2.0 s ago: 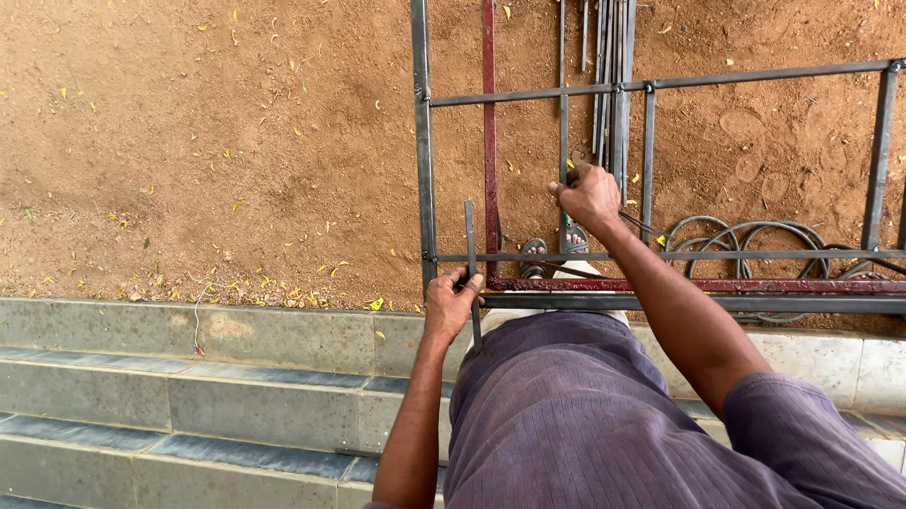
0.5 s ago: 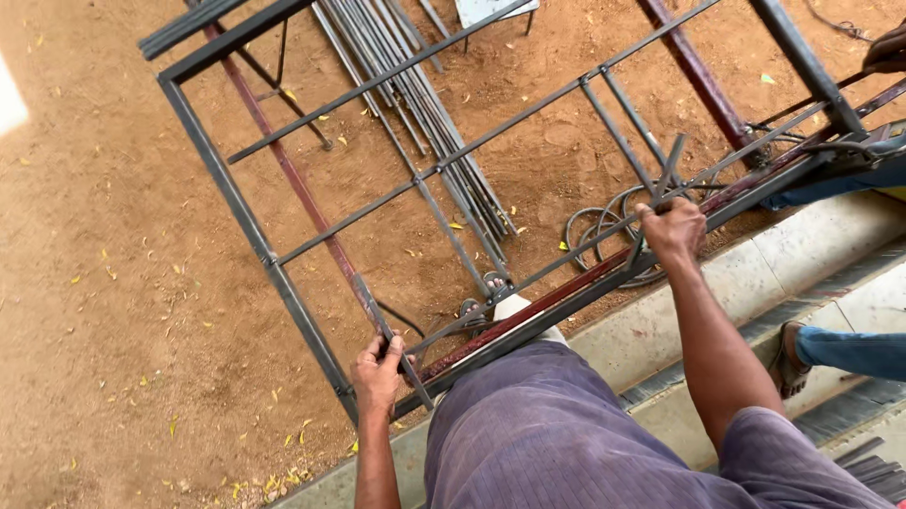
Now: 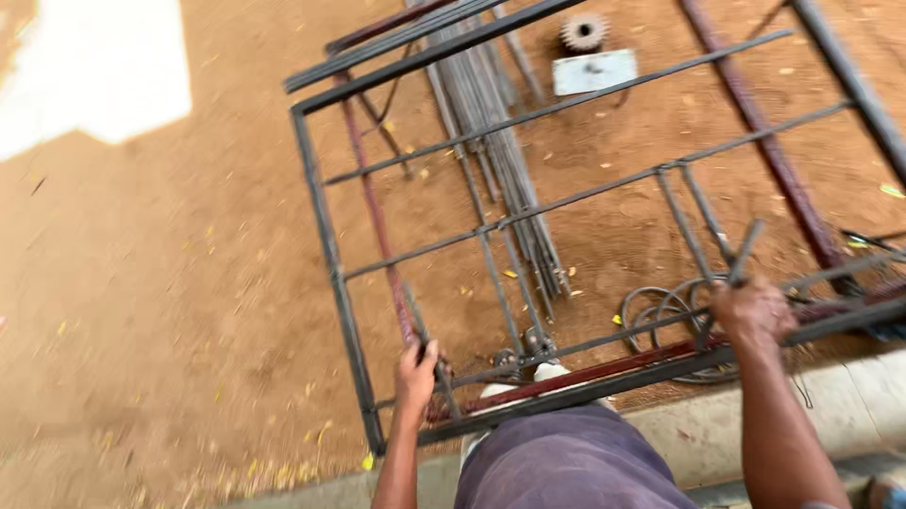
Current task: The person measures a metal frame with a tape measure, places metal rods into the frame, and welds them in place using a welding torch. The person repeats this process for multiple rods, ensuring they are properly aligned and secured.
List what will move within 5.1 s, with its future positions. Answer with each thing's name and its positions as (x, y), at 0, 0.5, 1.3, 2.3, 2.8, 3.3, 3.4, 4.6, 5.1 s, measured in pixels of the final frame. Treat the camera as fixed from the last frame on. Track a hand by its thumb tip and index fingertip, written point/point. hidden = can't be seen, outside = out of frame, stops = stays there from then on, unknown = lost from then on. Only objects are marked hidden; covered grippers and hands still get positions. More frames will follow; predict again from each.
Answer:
short steel rod: (430, 351) (440, 321) (425, 316) (424, 343) (423, 340) (427, 323) (428, 321) (408, 332) (403, 329)
short steel rod: (731, 280) (731, 280) (731, 280) (731, 280) (731, 280) (731, 280) (731, 280) (716, 269) (719, 289)
green and white tape measure: hidden (663, 347) (584, 394) (552, 379) (556, 384) (559, 386) (559, 384) hidden hidden
left hand: (434, 344)/(438, 348) (441, 314)/(445, 314) (428, 307)/(426, 312) (425, 332)/(415, 336) (427, 330)/(422, 339) (429, 320)/(424, 327) (431, 319)/(425, 326) (415, 340)/(407, 342) (417, 344)/(403, 344)
right hand: (714, 287)/(750, 298) (650, 310)/(642, 322) (570, 369)/(567, 369) (544, 355)/(539, 362) (549, 359)/(542, 363) (549, 364)/(546, 366) (549, 363)/(545, 366) (698, 297)/(729, 315) (716, 295)/(745, 294)

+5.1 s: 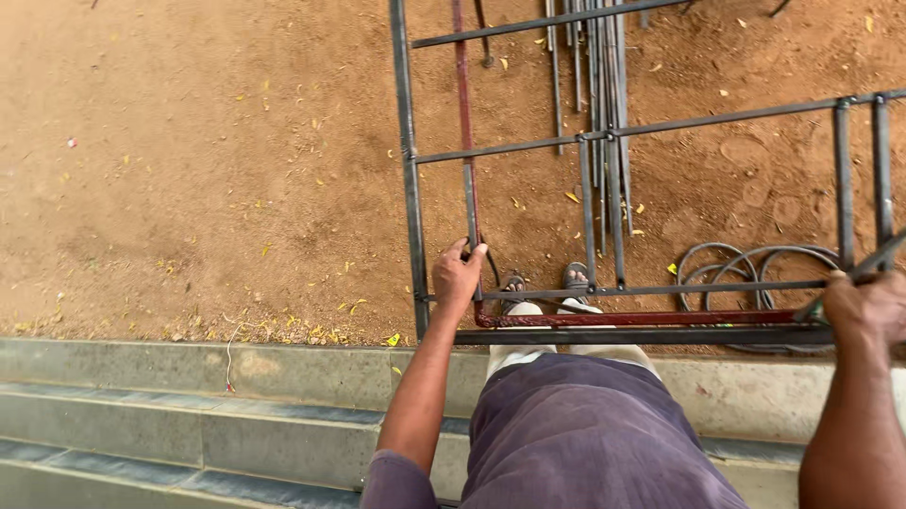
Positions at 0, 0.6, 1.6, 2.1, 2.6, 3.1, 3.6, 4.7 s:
short steel rod: (471, 230) (523, 251) (442, 259) (448, 276) (479, 258) (477, 251) (467, 255) (472, 220)
short steel rod: (858, 273) (570, 263) (430, 222) (449, 232) (468, 197) (446, 200) (426, 223) (453, 212)
green and white tape measure: hidden (594, 334) hidden hidden hidden hidden hidden (517, 250)
long thin steel bar: (552, 21) (552, 21) (685, 7) (673, 55) (658, 158) (603, 173) (600, 173) (595, 152)
left hand: (483, 248)/(467, 245) (523, 257)/(531, 256) (452, 281)/(450, 282) (460, 298)/(458, 299) (484, 278)/(479, 281) (482, 273)/(481, 276) (473, 278)/(474, 280) (478, 229)/(485, 231)
right hand: (832, 276)/(867, 284) (582, 298)/(587, 291) (670, 45)/outside (624, 80)/(632, 86) (630, 180)/(631, 179) (656, 183)/(652, 183) (675, 177)/(680, 181) (499, 249)/(508, 240)

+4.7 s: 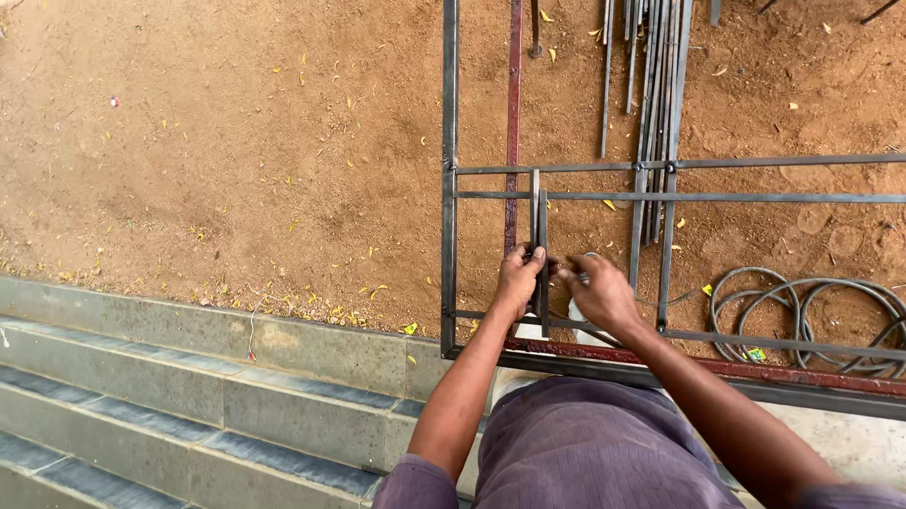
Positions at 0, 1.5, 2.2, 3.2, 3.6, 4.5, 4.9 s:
short steel rod: (535, 240) (535, 250) (533, 250) (535, 249) (533, 251) (535, 250) (547, 254)
short steel rod: (544, 262) (553, 253) (553, 254) (555, 252) (554, 252) (563, 251) (576, 258)
green and white tape measure: (582, 279) (567, 295) (563, 293) (564, 292) (560, 292) (570, 289) (655, 332)
left hand: (541, 251)/(547, 253) (542, 257)/(542, 257) (540, 261)/(539, 261) (542, 260)/(541, 263) (539, 260)/(538, 261) (539, 255)/(543, 256) (538, 274)/(535, 262)
right hand: (563, 277)/(572, 266) (556, 262)/(567, 254) (556, 260)/(560, 253) (559, 259)/(562, 253) (556, 260)/(562, 254) (564, 258)/(575, 248) (680, 309)/(668, 305)

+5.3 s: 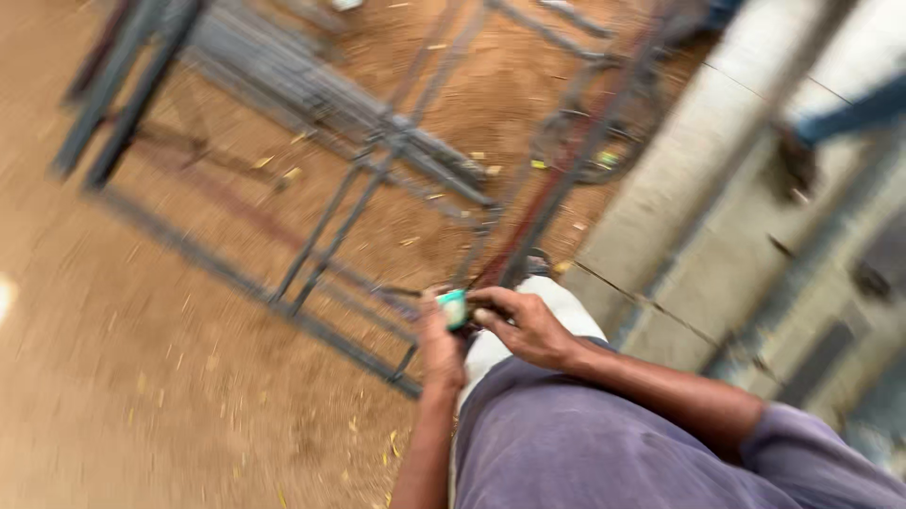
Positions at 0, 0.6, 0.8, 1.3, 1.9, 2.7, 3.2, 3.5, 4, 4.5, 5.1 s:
green and white tape measure: (452, 310) (535, 348) (559, 357) (617, 378) (601, 398) (590, 396) (608, 363) (671, 287) (523, 289) hidden hidden
short steel rod: hidden hidden hidden hidden hidden hidden (763, 225) (711, 244) (529, 266) (406, 311) (400, 307)
short steel rod: hidden hidden hidden hidden hidden hidden (776, 225) (726, 241) (544, 262) (413, 289) (411, 290)
left hand: (430, 298)/(448, 293) (552, 346)/(551, 344) (587, 349)/(578, 342) (640, 394)/(619, 373) (631, 421)/(603, 398) (624, 417)/(588, 397) (636, 387)/(604, 365) (698, 281)/(674, 285) (541, 265)/(532, 270) (420, 309)/(417, 317) (417, 310)/(416, 315)
right hand: (482, 315)/(472, 297) (659, 341)/(661, 339) (667, 388)/(667, 393) (691, 332)/(694, 338) (734, 232)/(751, 235) (740, 239)/(760, 231) (747, 254)/(739, 265) (728, 286)/(723, 290) (571, 299)/(561, 292) (458, 318)/(454, 297) (456, 314)/(452, 297)

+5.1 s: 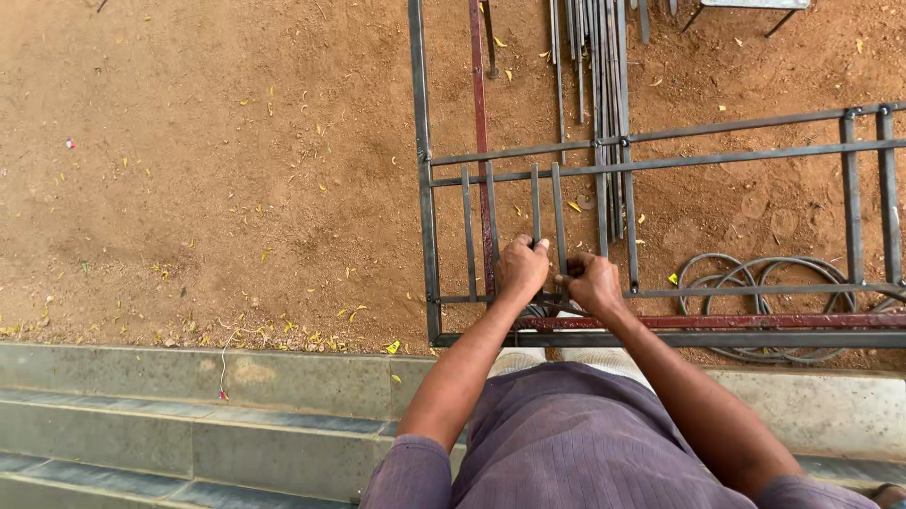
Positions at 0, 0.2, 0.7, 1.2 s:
short steel rod: (559, 229) (560, 224) (564, 227) (577, 224)
left hand: (541, 244)/(534, 245) (546, 242)/(537, 247) (543, 246)/(534, 245) (572, 277)/(564, 288)
right hand: (558, 278)/(567, 265) (560, 273)/(564, 262) (563, 275)/(569, 264) (579, 334)/(587, 288)

